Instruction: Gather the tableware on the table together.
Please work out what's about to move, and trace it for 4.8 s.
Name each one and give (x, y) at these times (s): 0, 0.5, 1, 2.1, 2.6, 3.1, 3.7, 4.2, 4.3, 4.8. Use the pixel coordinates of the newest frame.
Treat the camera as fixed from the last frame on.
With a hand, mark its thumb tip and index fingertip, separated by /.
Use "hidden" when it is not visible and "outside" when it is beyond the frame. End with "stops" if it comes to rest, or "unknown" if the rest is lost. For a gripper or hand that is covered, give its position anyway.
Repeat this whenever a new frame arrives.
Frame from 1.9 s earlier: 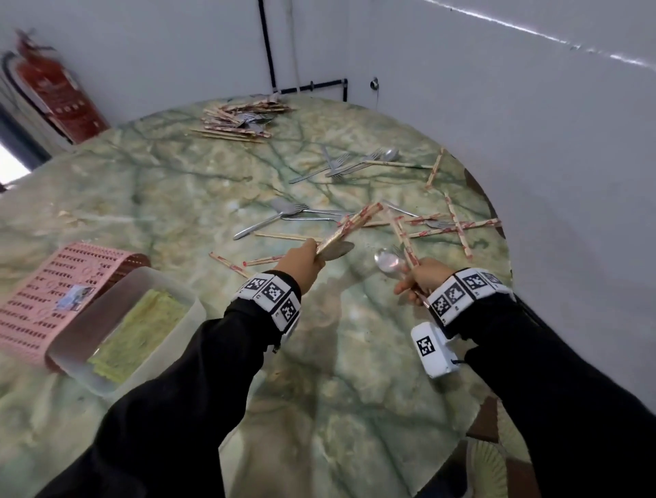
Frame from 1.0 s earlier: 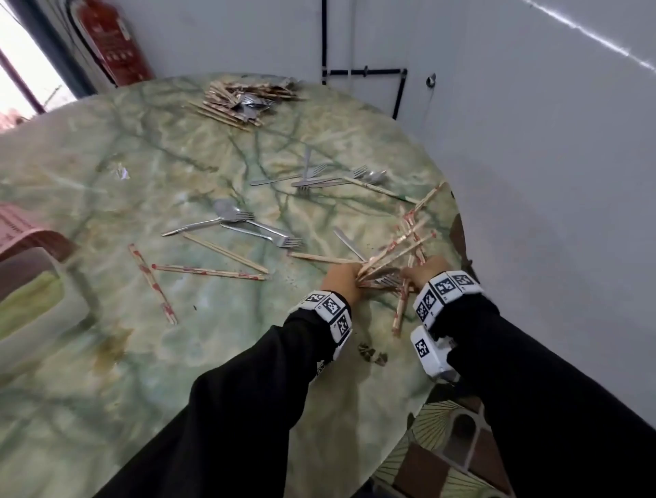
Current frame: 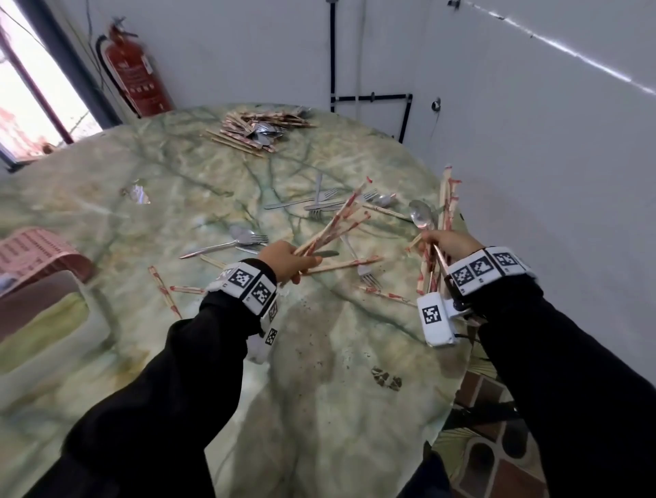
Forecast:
bunch of wrapped chopsticks and cutlery: (328, 228) (367, 196) (353, 248) (327, 223) (330, 201) (352, 168) (349, 142) (309, 138) (305, 135) (286, 122)
bunch of wrapped chopsticks with spoon: (439, 231) (454, 195) (416, 226) (376, 221) (365, 200) (373, 173) (366, 153) (328, 136) (322, 125) (290, 115)
left hand: (320, 258)/(302, 274) (377, 222)/(380, 232) (384, 278)/(369, 292) (345, 249)/(341, 254) (350, 225)/(344, 225) (370, 180)/(363, 177) (362, 154)/(369, 151) (331, 147)/(323, 150) (326, 145)/(321, 146) (296, 132)/(302, 124)
right hand: (421, 236)/(419, 247) (435, 209)/(448, 211) (430, 237)/(427, 233) (393, 223)/(390, 222) (384, 204)/(378, 206) (388, 176)/(383, 173) (383, 155)/(377, 155) (339, 125)/(335, 133) (329, 115)/(329, 119) (287, 100)/(285, 109)

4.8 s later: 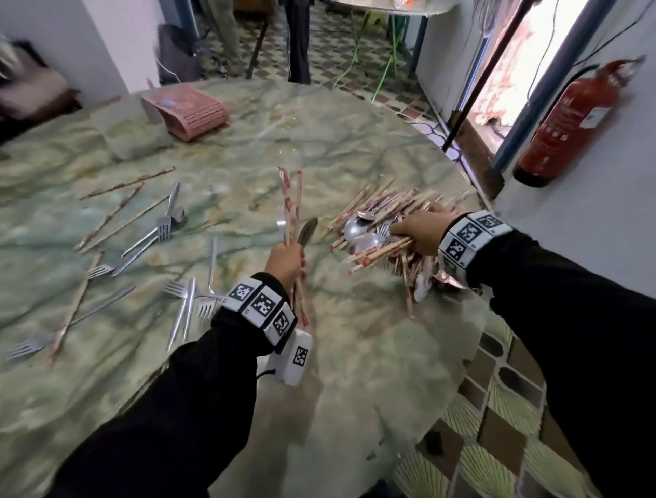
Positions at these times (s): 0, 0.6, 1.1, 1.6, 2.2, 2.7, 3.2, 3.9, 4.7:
bunch of wrapped chopsticks and cutlery: (292, 226) (316, 188) (348, 161) (387, 208) hidden hidden hidden hidden hidden
bunch of wrapped chopsticks with spoon: (379, 249) (365, 227) (381, 224) hidden hidden hidden hidden hidden hidden
left hand: (298, 249)/(305, 252) (320, 222)/(316, 211) (334, 201)/(341, 187) (383, 199)/(386, 210) (379, 189)/(359, 169) (408, 218)/(358, 197) (418, 222)/(378, 190) (349, 199)/(346, 192) (136, 395)/(128, 375)
right hand: (412, 240)/(394, 240) (392, 209)/(377, 211) (412, 208)/(384, 192) (456, 202)/(436, 190) (454, 198)/(448, 182) (414, 243)/(430, 256) (411, 232)/(434, 217) (403, 212)/(410, 193) (257, 322)/(248, 304)

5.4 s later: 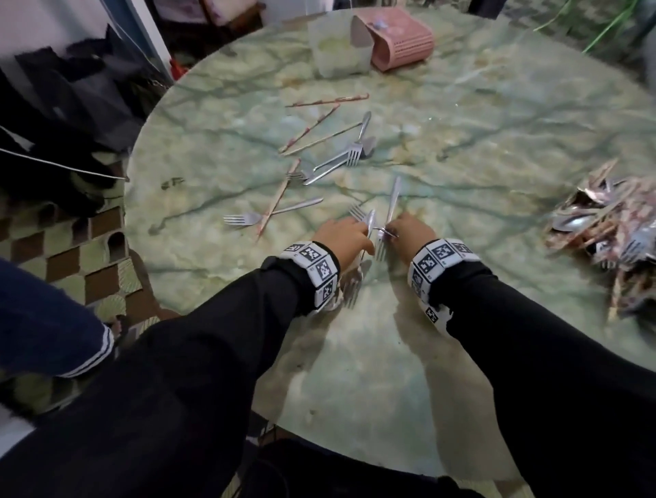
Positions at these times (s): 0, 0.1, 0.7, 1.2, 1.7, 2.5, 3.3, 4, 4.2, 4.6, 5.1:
steel fork: (371, 223) (374, 222) (389, 232) (394, 230) (397, 187) (398, 221) (406, 207) (350, 186) hidden hidden hidden
steel fork: (390, 216) (390, 216) (390, 216) (380, 213) (394, 209) (415, 212) (405, 199) (352, 190) hidden hidden hidden
steel fork: (359, 262) (359, 262) (357, 269) (378, 271) (380, 217) (334, 261) (357, 301) (235, 209) (202, 185) (245, 187) (230, 90)
steel spoon: (338, 282) (338, 282) (338, 282) (338, 282) (338, 282) (338, 282) (341, 280) (251, 165) (207, 185) (236, 186) (221, 81)
pale wooden chopsticks: (318, 288) (318, 288) (318, 288) (318, 288) (318, 288) (327, 267) (347, 287) (240, 162) (203, 182) (235, 188) (219, 89)
steel fork: (272, 213) (272, 213) (272, 213) (272, 213) (272, 213) (272, 213) (272, 213) (272, 213) (272, 213) (252, 208) (251, 142)
red-printed wrapped chopsticks: (277, 199) (277, 199) (277, 199) (277, 199) (277, 199) (277, 199) (277, 199) (277, 199) (277, 199) (276, 212) (316, 85)
left hand: (365, 246)/(380, 245) (367, 244)/(379, 244) (362, 245)/(362, 247) (368, 245)/(360, 254) (359, 211)/(355, 213) (312, 268)/(307, 270) (327, 286)/(337, 278) (245, 186)/(242, 190) (229, 207)/(211, 210) (245, 216)/(243, 215) (242, 107)/(239, 106)
right hand: (389, 237)/(387, 235) (389, 236)/(389, 234) (398, 230)/(399, 231) (398, 231)/(409, 238) (406, 199)/(401, 202) (409, 220)/(405, 214) (421, 213)/(419, 206) (351, 201)/(353, 197) (288, 195)/(276, 184) (282, 196)/(279, 192) (324, 109)/(320, 111)

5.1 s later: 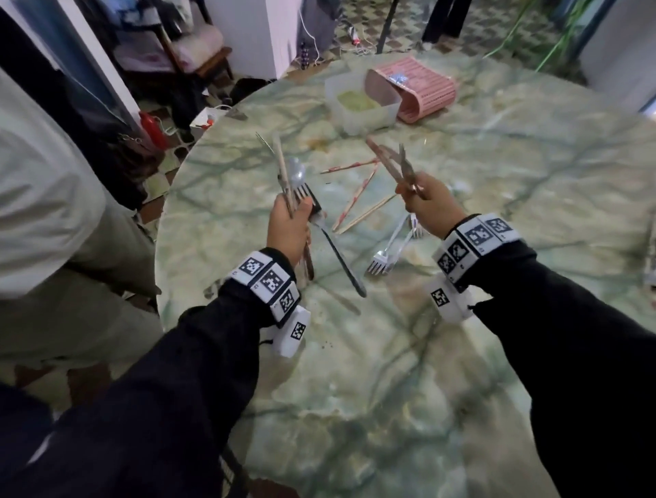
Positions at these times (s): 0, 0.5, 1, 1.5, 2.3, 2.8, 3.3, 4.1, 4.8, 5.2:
steel fork: (279, 175) (355, 174) hidden hidden hidden hidden hidden hidden hidden hidden
steel fork: (330, 241) (372, 235) hidden hidden hidden hidden hidden hidden hidden hidden
red-printed wrapped chopsticks: (387, 164) (392, 207) hidden hidden hidden hidden hidden hidden hidden hidden
steel fork: (387, 249) (387, 249) (381, 262) (384, 263) (404, 278) (400, 276) hidden hidden hidden hidden
steel spoon: (412, 231) (409, 233) (441, 250) (443, 245) (476, 265) (493, 276) hidden hidden hidden hidden
steel fork: (423, 206) (423, 206) (423, 206) (423, 206) (423, 206) (423, 206) (423, 206) (442, 242) (435, 175) hidden
pale wooden chopsticks: (366, 214) (366, 214) (366, 214) (366, 214) (366, 214) (366, 214) (373, 206) (384, 193) hidden hidden
red-printed wrapped chopsticks: (355, 199) (355, 199) (355, 199) (355, 199) (355, 199) (355, 199) (355, 199) (355, 199) (369, 147) hidden
bunch of forks, spoon and chopsticks: hidden hidden (409, 226) (408, 240) (405, 264) (399, 265) (382, 196) (385, 199) (358, 152) (362, 149)
bunch of forks, spoon and chopsticks: hidden hidden hidden hidden hidden hidden (447, 243) (425, 248) (422, 183) (382, 174)
left hand: (307, 199)/(307, 200) (379, 207)/(365, 202) (388, 240)/(389, 236) (389, 252)/(391, 241) (386, 280)/(379, 270) (376, 280)/(372, 274) (370, 221)/(366, 210) (360, 200)/(363, 206) (345, 173)/(337, 169) (347, 160)/(342, 161)
right hand: (400, 190)/(393, 191) (403, 240)/(409, 235) (439, 272)/(438, 263) (450, 270)/(461, 263) (497, 294)/(500, 285) (490, 288)/(498, 293) (460, 236)/(450, 225) (437, 243)/(435, 242) (407, 210)/(412, 210) (356, 186)/(366, 197)

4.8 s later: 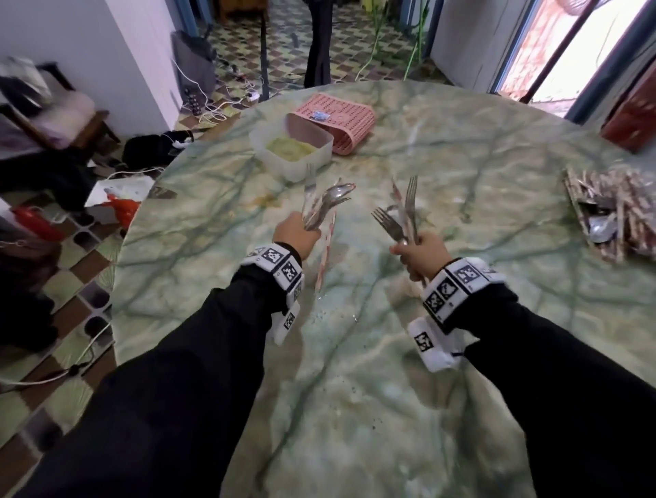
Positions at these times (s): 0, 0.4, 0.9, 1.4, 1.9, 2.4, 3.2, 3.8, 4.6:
red-printed wrapped chopsticks: (325, 252) (325, 252) (339, 221) (379, 232) hidden hidden hidden hidden hidden
bunch of forks, spoon and chopsticks: (322, 205) (318, 198) (322, 205) (344, 220) (456, 246) (544, 267) (610, 240) (637, 217) (597, 192)
bunch of forks, spoon and chopsticks: (400, 221) (349, 218) (335, 226) (379, 248) (513, 296) (579, 307) outside outside (645, 230)
left hand: (317, 230)/(305, 227) (308, 213)/(302, 214) (315, 222)/(305, 225) (332, 241)/(332, 248) (442, 276)/(447, 283) (518, 305)/(527, 303) (602, 279)/(606, 267) (625, 253)/(642, 242) (596, 225)/(599, 213)
right hand: (392, 249)/(401, 250) (328, 237)/(340, 244) (332, 247)/(344, 245) (386, 272)/(383, 276) (530, 324)/(535, 333) (613, 334)/(587, 324) outside outside outside

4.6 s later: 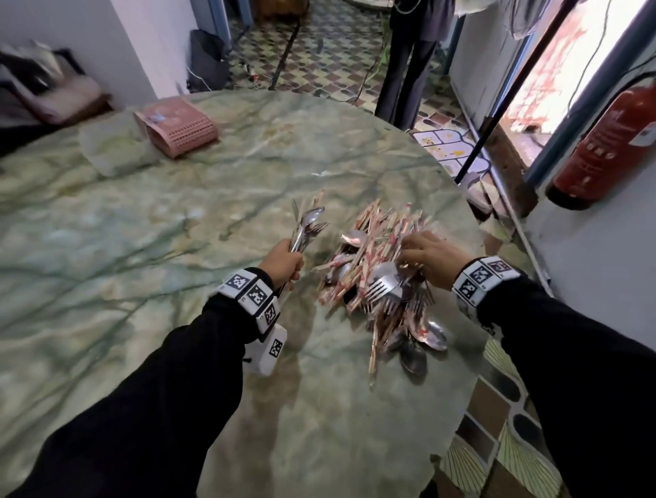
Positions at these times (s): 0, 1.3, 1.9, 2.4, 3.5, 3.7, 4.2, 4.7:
pile of chopsticks and cutlery: (381, 272) (381, 272) (381, 272) (381, 272) (386, 270) (395, 269) (394, 264) (390, 263)
bunch of forks, spoon and chopsticks: (304, 228) (323, 231) (333, 223) (328, 228) hidden hidden hidden hidden
left hand: (297, 262)/(303, 251) (297, 235)/(311, 234) (339, 206)/(348, 205) (312, 199)/(316, 208) (384, 222)/(344, 235) (398, 240)/(352, 231) (407, 251)/(370, 223) (392, 247)/(362, 224)
right hand: (423, 278)/(406, 268) (421, 279)/(408, 264) (422, 276)/(409, 266) (419, 266)/(404, 260) (407, 257)/(425, 254) (402, 258)/(434, 250) (392, 256)/(422, 236) (403, 251)/(424, 240)

